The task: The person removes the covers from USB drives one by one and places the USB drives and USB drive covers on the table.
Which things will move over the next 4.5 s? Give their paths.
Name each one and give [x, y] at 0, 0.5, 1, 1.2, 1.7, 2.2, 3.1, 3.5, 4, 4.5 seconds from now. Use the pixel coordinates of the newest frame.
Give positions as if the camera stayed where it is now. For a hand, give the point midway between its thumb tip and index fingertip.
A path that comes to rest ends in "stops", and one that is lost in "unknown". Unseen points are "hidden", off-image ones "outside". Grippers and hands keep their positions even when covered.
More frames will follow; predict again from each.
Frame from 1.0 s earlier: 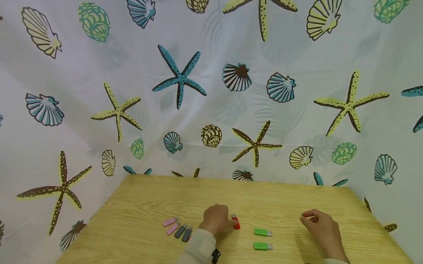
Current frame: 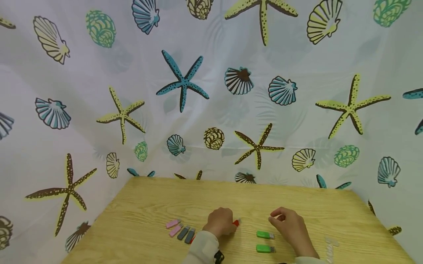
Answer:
red USB drive: [237, 223] [238, 220] [240, 221] [240, 228] [241, 239] stops
clear USB cap: [240, 219] [242, 217] [246, 219] [248, 226] hidden hidden hidden hidden hidden hidden
left hand: [231, 223] [236, 221] [237, 220] [237, 225] [239, 235] [240, 235] [243, 238] stops
right hand: [267, 213] [261, 213] [252, 219] [249, 222] [248, 234] [247, 232] [246, 235] stops

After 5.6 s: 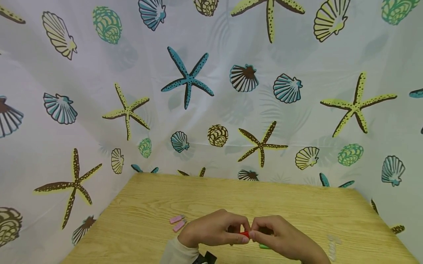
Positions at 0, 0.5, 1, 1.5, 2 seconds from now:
red USB drive: [245, 235] [243, 232] [237, 226] [224, 225] [219, 224]
clear USB cap: hidden [258, 230] [272, 225] [284, 217] [309, 213]
left hand: [248, 234] [245, 229] [240, 225] [230, 220] [224, 217]
right hand: [251, 231] [258, 226] [272, 222] [283, 213] [304, 206]

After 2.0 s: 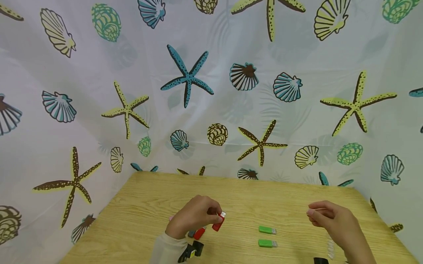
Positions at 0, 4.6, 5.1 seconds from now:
left hand: [224, 216] [229, 223] [239, 225]

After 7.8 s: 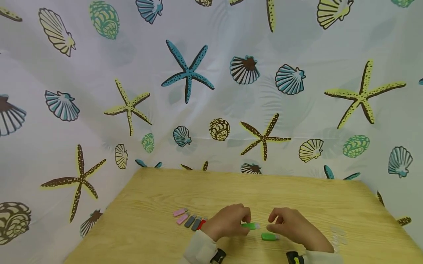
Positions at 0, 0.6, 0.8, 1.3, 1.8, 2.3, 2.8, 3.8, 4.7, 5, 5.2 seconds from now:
green USB drive: [249, 226] [245, 224] [245, 224] [248, 226] [250, 223] [251, 229] [251, 231] [234, 219] [222, 231] stops
clear USB cap: [258, 225] [254, 223] [255, 224] hidden hidden hidden hidden [292, 209] [330, 224] [344, 237] [345, 240]
left hand: [248, 222] [245, 221] [245, 221] [248, 222] [253, 222] [257, 226] [256, 229] [235, 220] [225, 227] stops
right hand: [266, 220] [257, 220] [256, 221] [256, 222] [256, 219] [257, 222] [259, 223] [290, 206] [323, 218] [339, 233] [348, 237]

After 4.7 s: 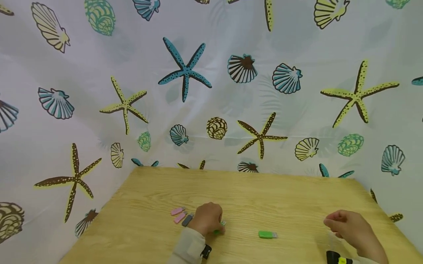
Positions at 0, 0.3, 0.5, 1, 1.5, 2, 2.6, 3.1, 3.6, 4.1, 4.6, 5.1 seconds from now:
clear USB cap: [325, 221] [339, 234] [340, 237] [339, 245] [339, 245] [339, 244] hidden hidden hidden hidden hidden hidden
green USB drive: [266, 235] [266, 235] [266, 235] [266, 235] [266, 235] [266, 235] [266, 235] [265, 234] [264, 235] [260, 231] [256, 216] [255, 216]
clear USB cap: [275, 235] [275, 235] [275, 235] [275, 235] [275, 235] [275, 235] [275, 235] [276, 235] [273, 235] [268, 231] [266, 216] [264, 216]
left hand: [222, 225] [222, 225] [222, 223] [220, 223] [220, 222] [220, 221] [248, 226] [262, 230] [258, 231] [255, 225] [251, 214] [249, 214]
right hand: [319, 216] [334, 230] [342, 234] [340, 238] [340, 238] [338, 237] [325, 224] [315, 218] [309, 217] [301, 215] [275, 213] [263, 214]

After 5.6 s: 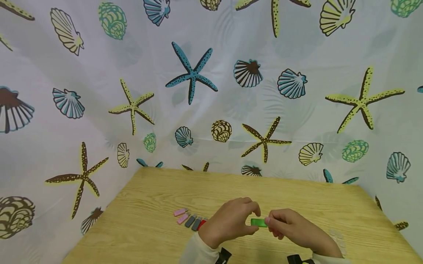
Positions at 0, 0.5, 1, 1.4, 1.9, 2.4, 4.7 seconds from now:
green USB drive: [258, 222] [255, 223] [254, 224] [255, 225] [256, 223] [248, 217] [228, 236]
clear USB cap: [267, 222] hidden hidden hidden hidden [276, 213] [344, 258]
left hand: [257, 219] [259, 221] [260, 223] [262, 224] [262, 223] [253, 214] [232, 227]
right hand: [267, 220] [263, 220] [263, 222] [267, 222] [267, 220] [280, 214] [344, 251]

